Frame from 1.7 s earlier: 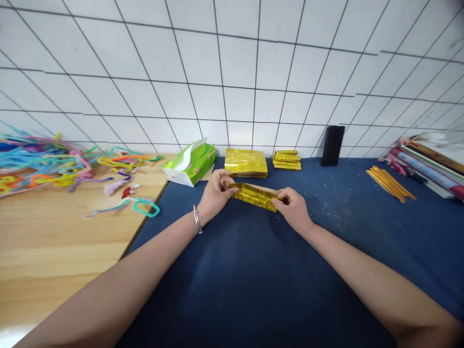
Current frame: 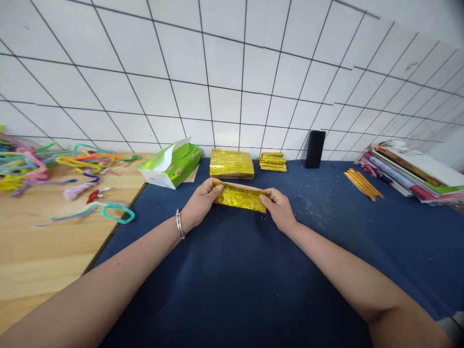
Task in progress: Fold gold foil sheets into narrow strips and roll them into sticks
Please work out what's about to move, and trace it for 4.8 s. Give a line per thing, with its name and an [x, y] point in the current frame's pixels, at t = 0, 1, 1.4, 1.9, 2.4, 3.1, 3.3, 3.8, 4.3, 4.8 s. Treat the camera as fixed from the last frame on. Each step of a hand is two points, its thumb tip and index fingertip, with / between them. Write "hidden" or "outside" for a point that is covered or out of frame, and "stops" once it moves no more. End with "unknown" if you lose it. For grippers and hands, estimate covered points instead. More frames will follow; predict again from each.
gold foil sheet with tan paper backing: [241, 196] [232, 208] [233, 209] [235, 209] [235, 207] stops
left hand: [223, 186]/[225, 186] [221, 195]/[216, 192] [227, 205]/[233, 205] [233, 217]/[242, 201] [229, 213]/[241, 199] [214, 193]/[210, 196] [216, 193]/[212, 196] [217, 195]/[216, 192] [219, 197]/[223, 200] [227, 215]/[223, 200]
right hand: [264, 196]/[260, 196] [253, 210]/[258, 216] [253, 210]/[259, 215] [253, 209]/[252, 205] [235, 243]/[230, 218] [235, 244]/[230, 219] unknown

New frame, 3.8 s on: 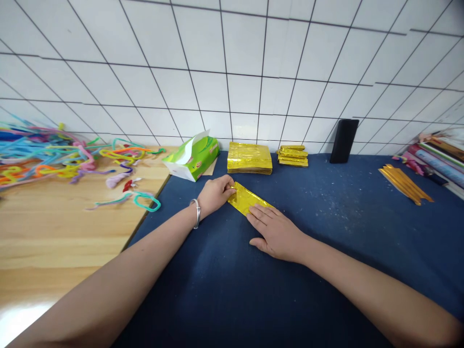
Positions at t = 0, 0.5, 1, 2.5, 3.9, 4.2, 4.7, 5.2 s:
left hand: [234, 190]/[233, 187] [236, 193]/[240, 195] [244, 211]/[240, 196] [238, 197]/[237, 194] [248, 208]/[249, 195] [244, 199]/[248, 191] [240, 205]/[246, 188] [239, 200]/[242, 197]
right hand: [251, 242]/[247, 216] [250, 242]/[247, 217] [249, 238]/[245, 214] [260, 258]/[267, 240] [260, 236]/[256, 228] [264, 220]/[267, 215] [264, 219]/[266, 196] [269, 212]/[267, 210]

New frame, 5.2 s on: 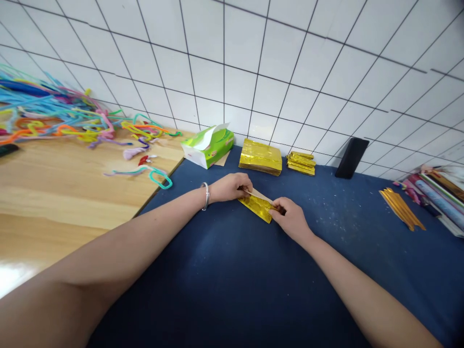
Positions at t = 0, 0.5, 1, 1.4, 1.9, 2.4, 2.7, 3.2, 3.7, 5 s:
gold foil sheet with tan paper backing: [258, 204] [263, 190] [262, 190] [259, 192] [258, 191] [253, 192] stops
left hand: [248, 194]/[251, 192] [245, 196]/[249, 199] [240, 198]/[243, 199] [240, 193]/[233, 196] [235, 196]/[232, 196] [233, 198]/[229, 204] [232, 198]/[227, 202] [232, 198]/[225, 201] [233, 198]/[225, 200] [239, 212]/[248, 209]
right hand: [274, 211]/[272, 209] [277, 210]/[273, 207] [275, 211]/[273, 215] [272, 208]/[275, 217] [275, 210]/[274, 213] [271, 208]/[272, 214] [269, 205]/[275, 211] stops

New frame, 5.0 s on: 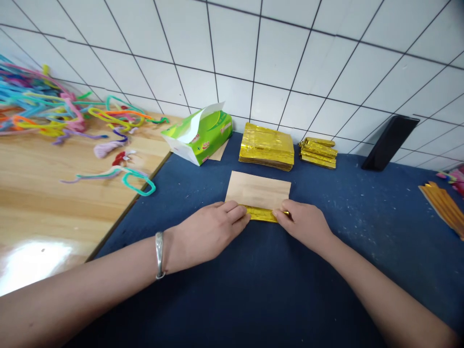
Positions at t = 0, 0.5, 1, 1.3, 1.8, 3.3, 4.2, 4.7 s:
gold foil sheet with tan paper backing: [258, 196] [258, 197] [258, 198] [258, 200] [266, 205] [256, 230] [261, 222] [262, 222]
left hand: [238, 229]/[251, 222] [247, 240]/[252, 226] [239, 239]/[241, 229] [236, 241]/[236, 231] [247, 242]/[243, 216] [242, 237]/[256, 231] [243, 230]/[236, 232] [244, 228]/[252, 220]
right hand: [279, 211]/[286, 217] [269, 229]/[266, 212] [267, 251]/[270, 224] [275, 250]/[284, 232] [298, 223]/[306, 222] [276, 244]/[269, 239] [278, 224]/[284, 229] [279, 227]/[279, 221]

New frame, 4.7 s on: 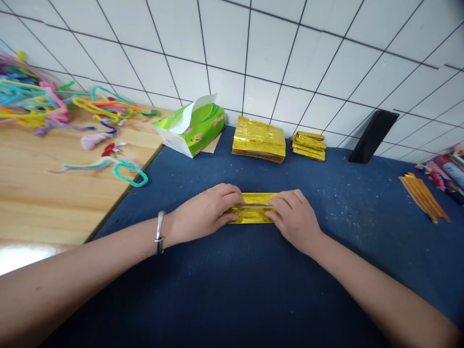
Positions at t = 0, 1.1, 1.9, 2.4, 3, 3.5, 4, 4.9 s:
gold foil sheet with tan paper backing: [254, 208] [255, 224] [258, 224] [257, 224] [258, 225] [258, 224] [259, 225] [260, 221]
left hand: [237, 213]/[245, 206] [244, 232]/[255, 206] [235, 231]/[252, 209] [240, 228]/[256, 214] [250, 239]/[261, 215] [246, 221]/[250, 213] [245, 230]/[254, 219] [255, 238]/[267, 197]
right hand: [271, 212]/[270, 207] [263, 226]/[263, 202] unknown

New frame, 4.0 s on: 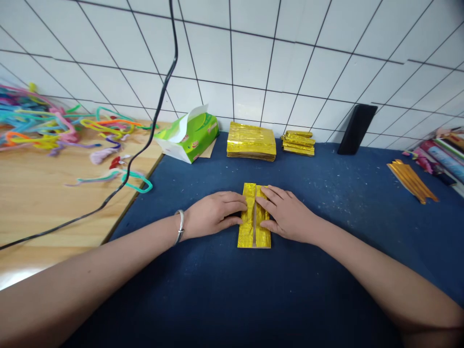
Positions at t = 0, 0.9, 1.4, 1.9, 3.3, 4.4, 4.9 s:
gold foil sheet with tan paper backing: [255, 217] [256, 213] [257, 216] [256, 217] [254, 207] [254, 204] [255, 202]
left hand: [243, 221]/[250, 211] [253, 228]/[261, 191] [252, 236]/[264, 206] [252, 239]/[265, 208] [250, 232]/[254, 209] [241, 231]/[245, 228] [246, 223]/[245, 222]
right hand: [261, 223]/[257, 198] [264, 232]/[259, 187] [263, 242]/[263, 206] [266, 243]/[260, 217] [267, 231]/[259, 228] [264, 227]/[256, 224] [267, 224]/[263, 224]

